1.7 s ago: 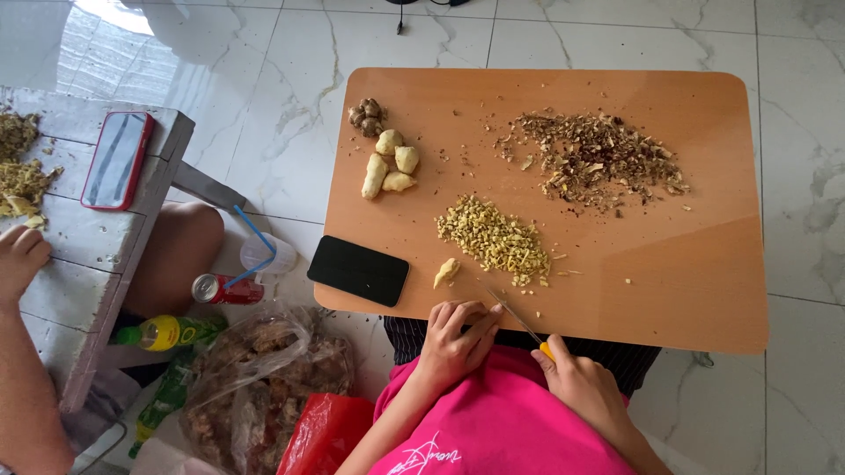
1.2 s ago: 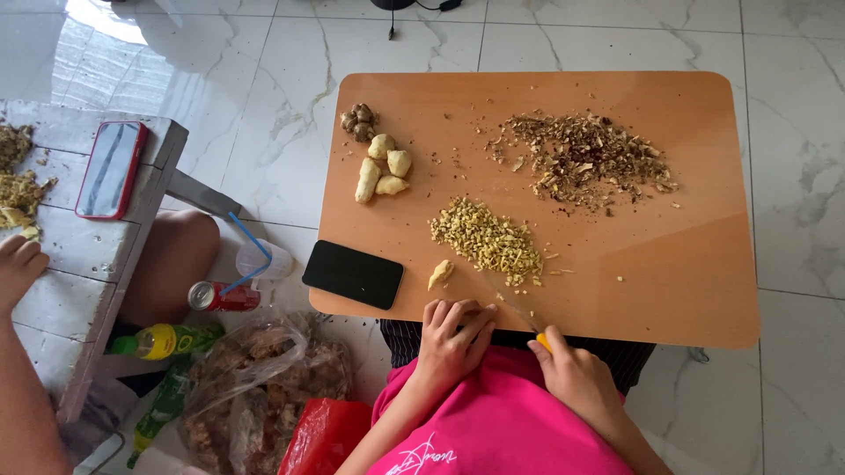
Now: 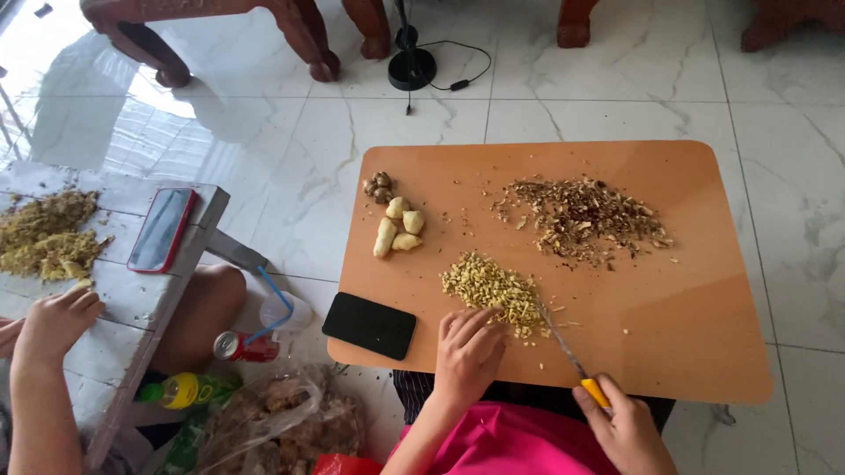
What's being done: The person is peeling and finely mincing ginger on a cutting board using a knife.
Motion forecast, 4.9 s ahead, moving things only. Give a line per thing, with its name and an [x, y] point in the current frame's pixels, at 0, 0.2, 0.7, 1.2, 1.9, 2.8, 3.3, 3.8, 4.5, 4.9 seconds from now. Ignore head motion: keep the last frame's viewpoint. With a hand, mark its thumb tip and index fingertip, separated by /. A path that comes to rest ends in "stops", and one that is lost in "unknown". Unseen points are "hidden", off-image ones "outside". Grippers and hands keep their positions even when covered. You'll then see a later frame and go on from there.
yellow-handled knife: [578, 368] [563, 368] [632, 348] [577, 327] [648, 338] [624, 373] [551, 391] [549, 387] [545, 380] [550, 389]
left hand: [506, 332]/[510, 328] [486, 337]/[505, 322] [466, 352]/[487, 336] [479, 349]/[502, 341] [520, 317]/[527, 314] [547, 320]/[536, 334] [497, 352]/[499, 351] stops
right hand: [577, 393]/[590, 406] [558, 391]/[566, 397] [623, 359]/[633, 362] [576, 350]/[592, 357] [641, 361]/[654, 388] [614, 397]/[622, 409] [562, 423]/[565, 411] [560, 416]/[562, 394] [555, 405]/[557, 394] [558, 416]/[562, 397]

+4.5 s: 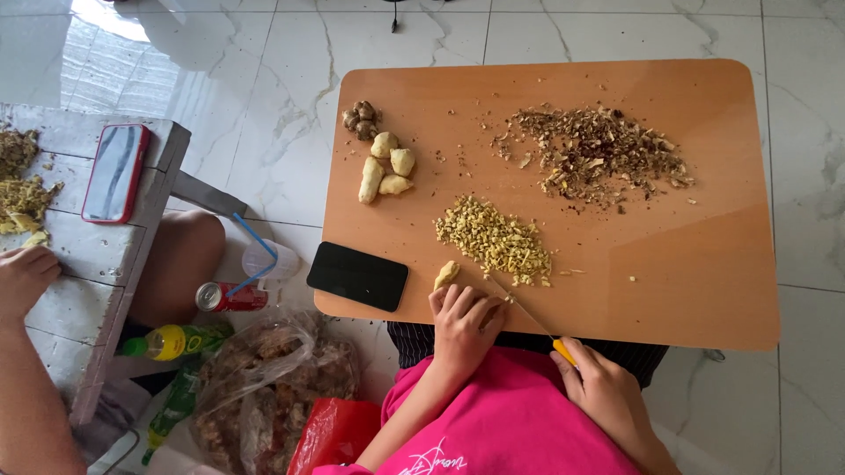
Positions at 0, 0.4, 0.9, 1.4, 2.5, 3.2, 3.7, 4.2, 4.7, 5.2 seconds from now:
yellow-handled knife: [548, 332] [552, 342] [544, 340] [535, 338] [571, 330] [561, 345] [576, 331] [578, 338] [565, 337] [553, 343]
left hand: [500, 301]/[497, 304] [499, 301]/[496, 304] [499, 304]/[497, 303] [499, 302]/[496, 305] [474, 258]/[480, 245] [496, 253]/[500, 245] [487, 266]/[488, 267] [494, 305]/[498, 297] stops
right hand: [558, 359]/[560, 347] [560, 369]/[564, 349] [551, 367]/[556, 350] [544, 362]/[548, 348] [578, 358]/[588, 341] [568, 371]/[575, 347] [580, 358]/[593, 338] [582, 364]/[591, 355] [571, 363]/[576, 357] [559, 368]/[565, 367]

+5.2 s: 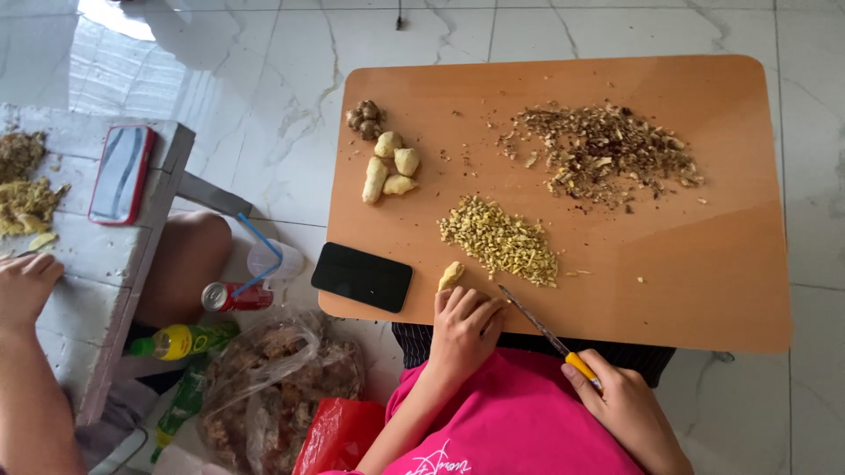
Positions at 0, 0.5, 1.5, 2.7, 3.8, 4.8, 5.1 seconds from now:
yellow-handled knife: [558, 346] [551, 343] [542, 337] [637, 321] [599, 331] [550, 343] [543, 340]
left hand: [502, 305]/[504, 302] [502, 304]/[496, 305] [503, 302]/[501, 301] [516, 266]/[518, 269] [495, 297]/[498, 299] stops
right hand: [565, 372]/[572, 370] [558, 369]/[567, 367] [549, 360]/[563, 362] [634, 360]/[640, 371] [604, 363]/[616, 370] [555, 370]/[565, 366] [547, 363]/[559, 362]

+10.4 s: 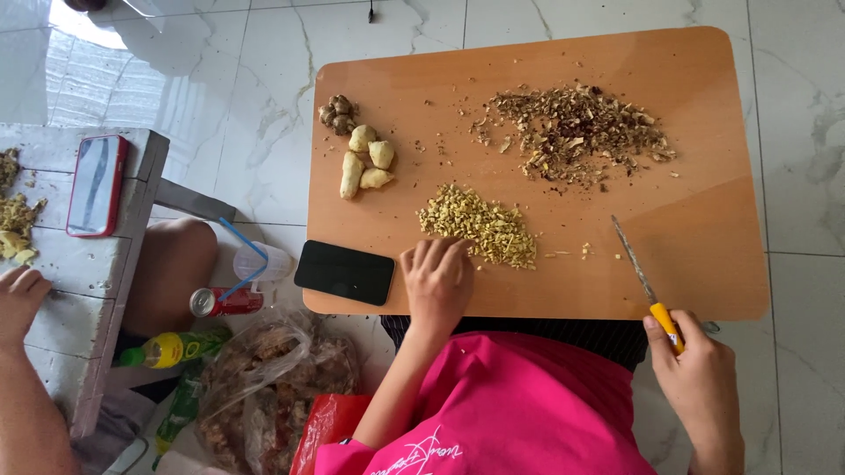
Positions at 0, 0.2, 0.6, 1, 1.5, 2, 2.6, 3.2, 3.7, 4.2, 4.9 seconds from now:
yellow-handled knife: [650, 293] [640, 296] [560, 295] [582, 288] [578, 293] [574, 293] [544, 318] [531, 320] [530, 327] stops
left hand: [462, 250]/[471, 241] [446, 258]/[449, 248] [455, 268]/[449, 237] [488, 240]/[502, 223] [493, 230]/[496, 230] [482, 241]/[482, 239] [462, 293]/[463, 290] [457, 287]/[460, 277] [463, 284]/[459, 279] [467, 294]/[455, 277] [459, 288]/[457, 284]
right hand: [647, 325]/[664, 334] [636, 325]/[652, 336] [566, 327]/[574, 326] [585, 323]/[596, 311] [582, 325]/[589, 313] [577, 328]/[585, 315] [553, 346]/[560, 333] [541, 349]/[549, 336] [542, 356]/[549, 341] [540, 356]/[546, 345] [536, 357]/[543, 346]

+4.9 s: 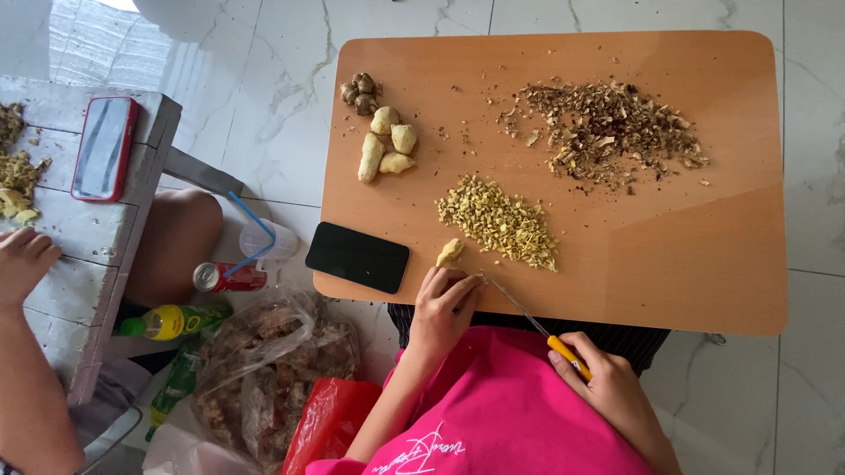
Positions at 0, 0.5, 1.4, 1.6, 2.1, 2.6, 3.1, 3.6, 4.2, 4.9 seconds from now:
yellow-handled knife: [541, 330] [540, 329] [529, 314] [524, 318] [514, 313] [529, 317] [516, 317] [529, 315] [528, 321] [523, 312]
right hand: [552, 359]/[559, 348] [551, 359]/[557, 347] [535, 340]/[539, 330] [532, 344]/[537, 330] [523, 338]/[528, 332] [536, 343]/[539, 334] [523, 344]/[531, 341] [534, 341]/[537, 336] [532, 346]/[539, 341] [527, 341]/[535, 339]

